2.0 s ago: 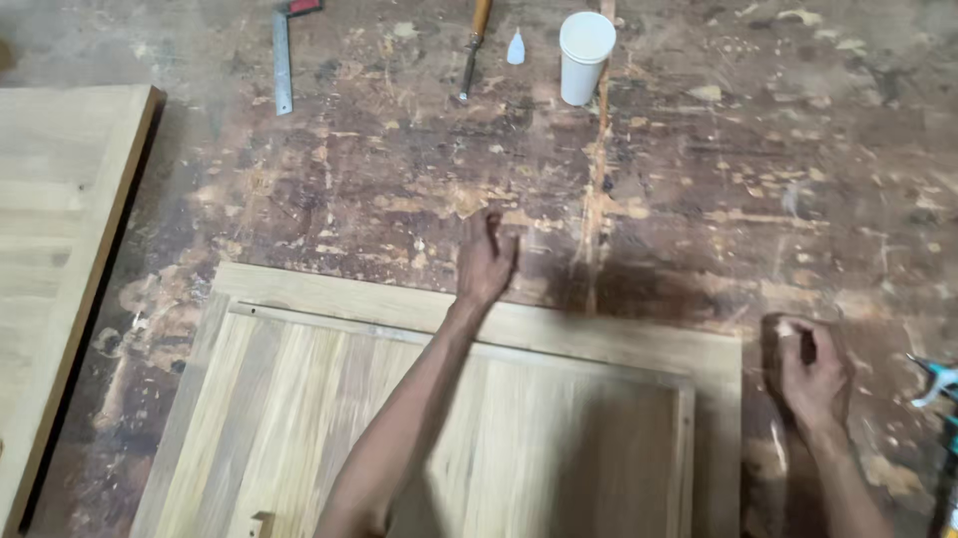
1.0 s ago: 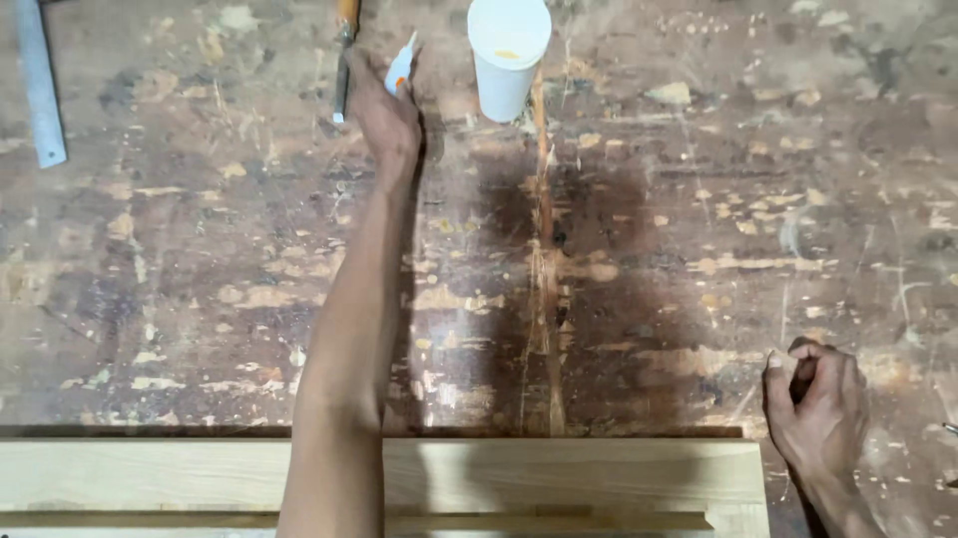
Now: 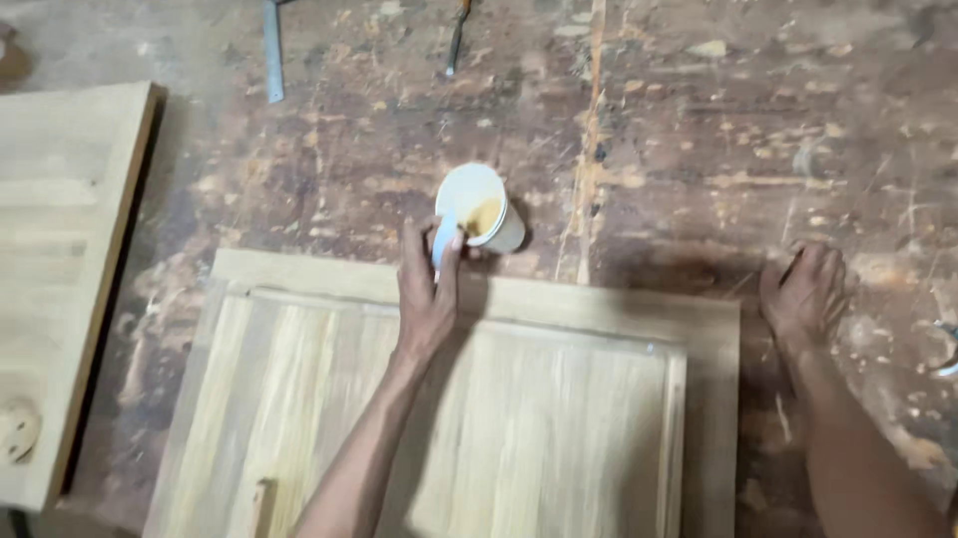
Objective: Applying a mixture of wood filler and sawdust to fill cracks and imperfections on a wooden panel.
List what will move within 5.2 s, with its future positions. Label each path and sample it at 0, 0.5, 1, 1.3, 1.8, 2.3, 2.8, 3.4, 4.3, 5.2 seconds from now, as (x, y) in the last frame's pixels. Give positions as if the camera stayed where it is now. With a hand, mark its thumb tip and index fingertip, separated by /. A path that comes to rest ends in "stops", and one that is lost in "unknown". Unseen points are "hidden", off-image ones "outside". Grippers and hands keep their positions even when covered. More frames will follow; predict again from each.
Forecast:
small white glue bottle: (445, 241) outside outside outside outside outside outside outside outside outside
white paper cup of sawdust: (481, 209) (351, 482) (386, 457) stops
left hand: (453, 237)/(447, 227) outside/(306, 529) outside outside outside outside outside outside outside outside
right hand: (776, 257)/(794, 257) (722, 469)/(721, 466) (364, 488)/(367, 487) (389, 466)/(394, 469) (413, 474)/(411, 473) (418, 476)/(416, 475) (349, 497)/(358, 511) outside outside outside

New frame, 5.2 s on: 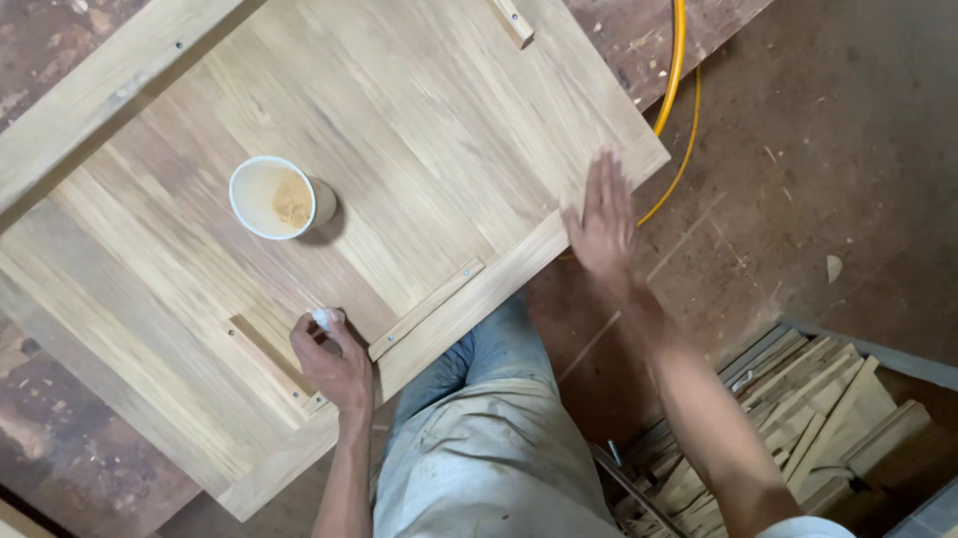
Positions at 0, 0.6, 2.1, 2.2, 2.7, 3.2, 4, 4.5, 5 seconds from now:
small white glue bottle: (325, 318) (319, 326) (319, 325) (315, 324) (310, 333) (304, 338) (310, 334) (320, 329) (318, 329)
left hand: (329, 314)/(312, 316) (325, 320)/(310, 321) (326, 320)/(311, 318) (322, 318)/(308, 319) (315, 328)/(302, 323) (308, 331)/(296, 327) (315, 328)/(301, 325) (326, 323)/(313, 321) (322, 321)/(310, 320)
right hand: (561, 207)/(593, 161) (553, 237)/(571, 195) (646, 132)/(681, 111) (570, 128)/(583, 113) (273, 191)/(298, 205) (288, 197)/(309, 203) (318, 214)/(327, 210) (493, 278)/(491, 265) (478, 313)/(482, 271)

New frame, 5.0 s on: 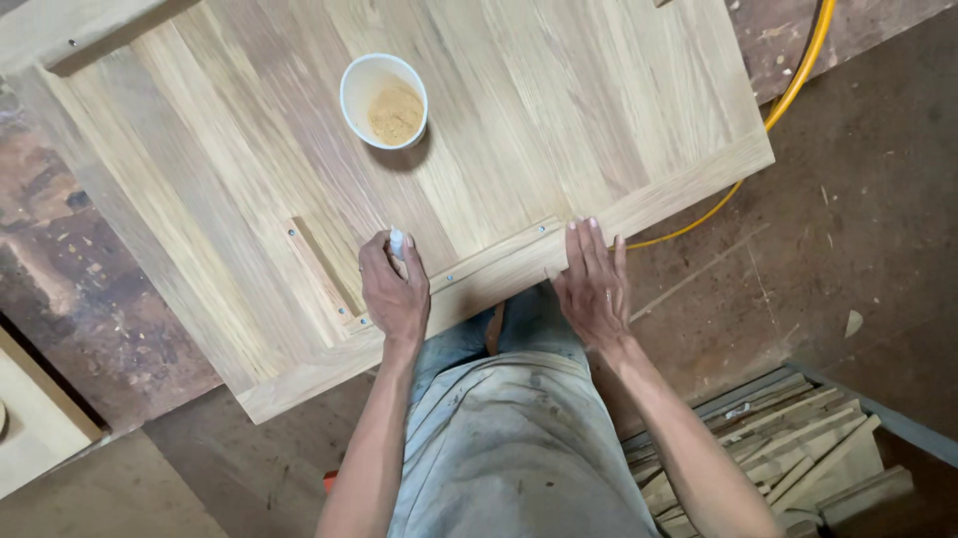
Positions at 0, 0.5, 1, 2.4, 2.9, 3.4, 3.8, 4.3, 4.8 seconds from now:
small white glue bottle: (397, 244) (399, 243) (400, 246) (454, 327) (503, 292) (588, 283) (615, 265) (605, 232) (602, 233)
left hand: (402, 237)/(390, 233) (407, 238)/(394, 233) (407, 239)/(395, 235) (454, 326)/(438, 330) (502, 295)/(489, 292) (591, 284)/(572, 272) (578, 281)/(565, 257) (509, 288)/(489, 275) (509, 289)/(491, 274)
right hand: (551, 268)/(569, 225) (536, 270)/(563, 221) (579, 267)/(577, 225) (728, 172)/(757, 127) (718, 167)/(737, 136) (648, 252)/(617, 264) (627, 259)/(614, 262) (605, 231)/(597, 238) (601, 234)/(595, 237)

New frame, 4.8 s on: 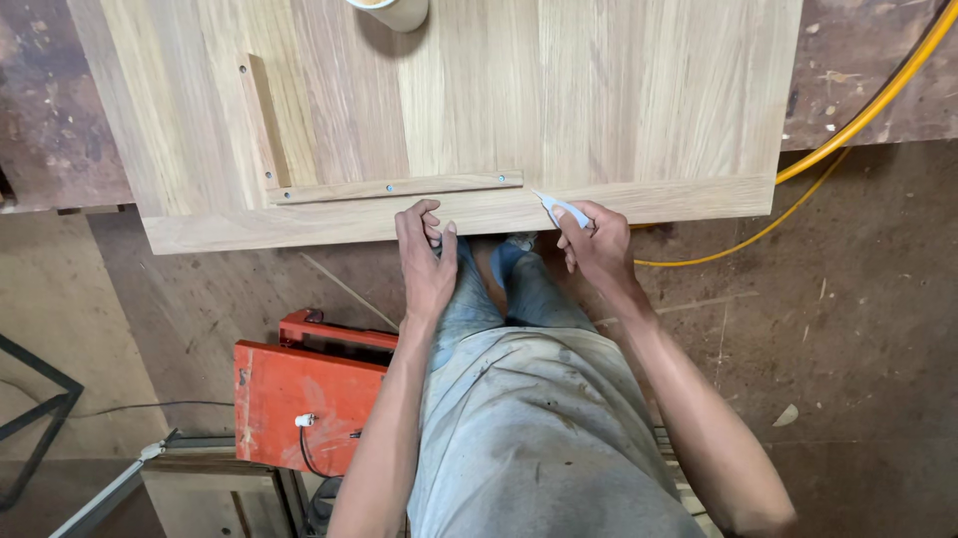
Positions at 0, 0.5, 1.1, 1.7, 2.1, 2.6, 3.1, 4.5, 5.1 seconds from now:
small white glue bottle: (563, 212) (576, 212) (624, 211) (674, 212) (709, 210) (740, 210) (768, 208) (351, 229) (260, 269)
white paper cup of sawdust: (392, 12) (392, 12) (392, 12) (392, 12) (392, 12) (392, 12) (392, 12) (392, 12) outside
left hand: (449, 229)/(436, 207) (451, 230)/(439, 208) (452, 229)/(440, 208) (453, 229)/(440, 207) (454, 227)/(440, 205) (454, 227)/(442, 208) (455, 228)/(443, 209) (353, 235)/(366, 226) (262, 269)/(288, 266)
right hand: (561, 212)/(555, 213) (572, 215)/(564, 214) (621, 213)/(612, 212) (672, 213)/(662, 210) (705, 208)/(696, 205) (739, 207)/(727, 205) (767, 205)/(756, 204) (387, 86)/(368, 45) outside

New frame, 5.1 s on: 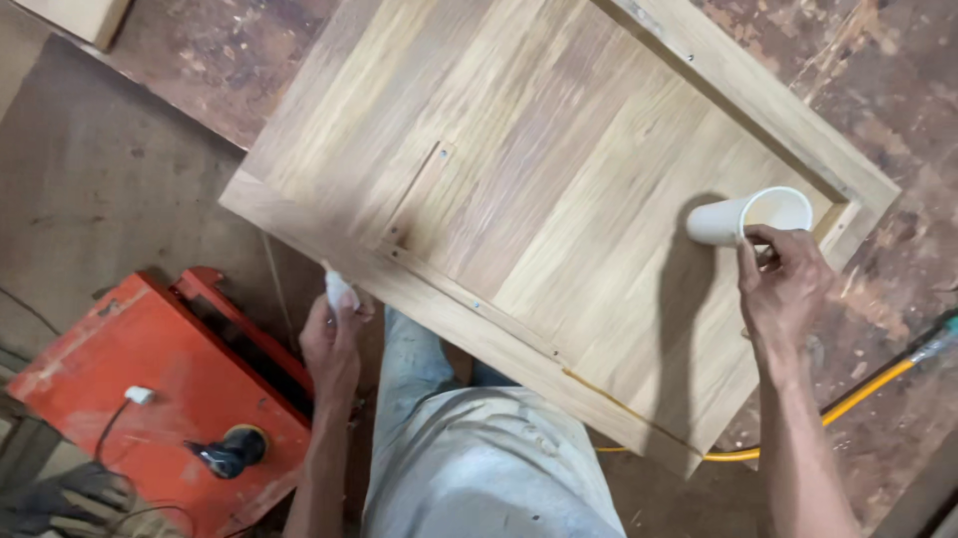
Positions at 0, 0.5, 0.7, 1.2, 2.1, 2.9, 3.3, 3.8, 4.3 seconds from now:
small white glue bottle: (338, 291) (390, 385) (395, 384) (400, 401) (402, 385) (396, 387) (398, 386) (396, 382) (387, 380)
left hand: (344, 296)/(358, 302) (397, 387)/(400, 374) (402, 386)/(406, 374) (409, 403)/(412, 388) (405, 390)/(411, 375) (402, 391)/(407, 376) (404, 391)/(408, 376) (402, 386)/(408, 372) (393, 386)/(400, 372)
right hand: (741, 235)/(748, 227) (762, 245)/(774, 247) (761, 233)/(775, 231) (758, 227)/(766, 211) (592, 251)/(595, 251) (531, 303)/(527, 247) (532, 307)/(519, 259) (529, 349)/(499, 303) (518, 343)/(490, 299)

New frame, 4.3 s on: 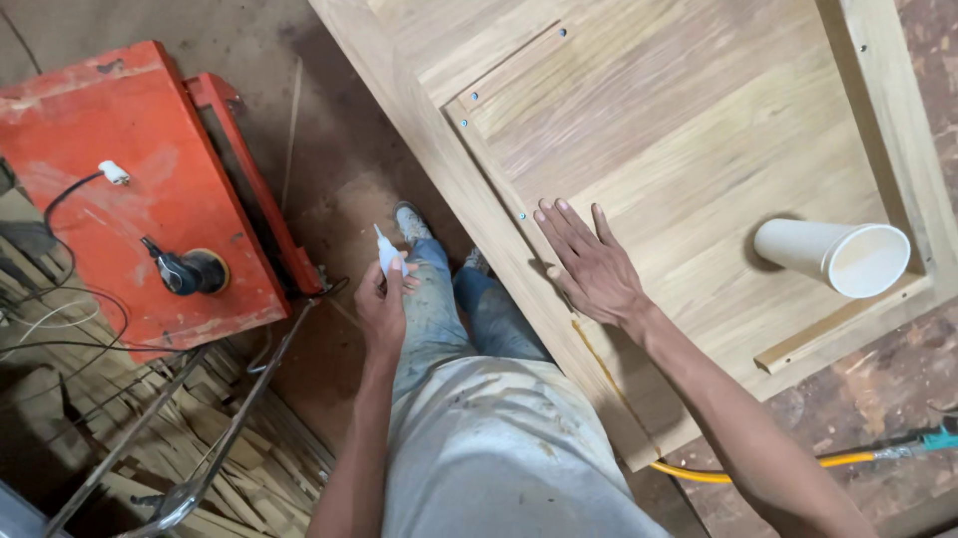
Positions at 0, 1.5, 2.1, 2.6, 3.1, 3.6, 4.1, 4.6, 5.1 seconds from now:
small white glue bottle: (389, 256) (396, 259) (396, 243) (420, 241) (405, 245) (413, 239) (407, 260) (504, 257) (578, 276)
left hand: (394, 263)/(404, 254) (398, 265)/(407, 255) (403, 248)/(409, 244) (427, 247)/(433, 250) (413, 250)/(420, 245) (420, 247)/(428, 246) (413, 266)/(421, 260) (517, 269)/(510, 260) (558, 271)/(564, 255)
right hand: (544, 272)/(535, 217) (563, 279)/(550, 223) (605, 286)/(570, 257) (579, 246)/(612, 170) (574, 144)/(571, 139) (614, 160)/(653, 109) (529, 256)/(510, 197) (571, 249)/(575, 245) (580, 284)/(574, 272)

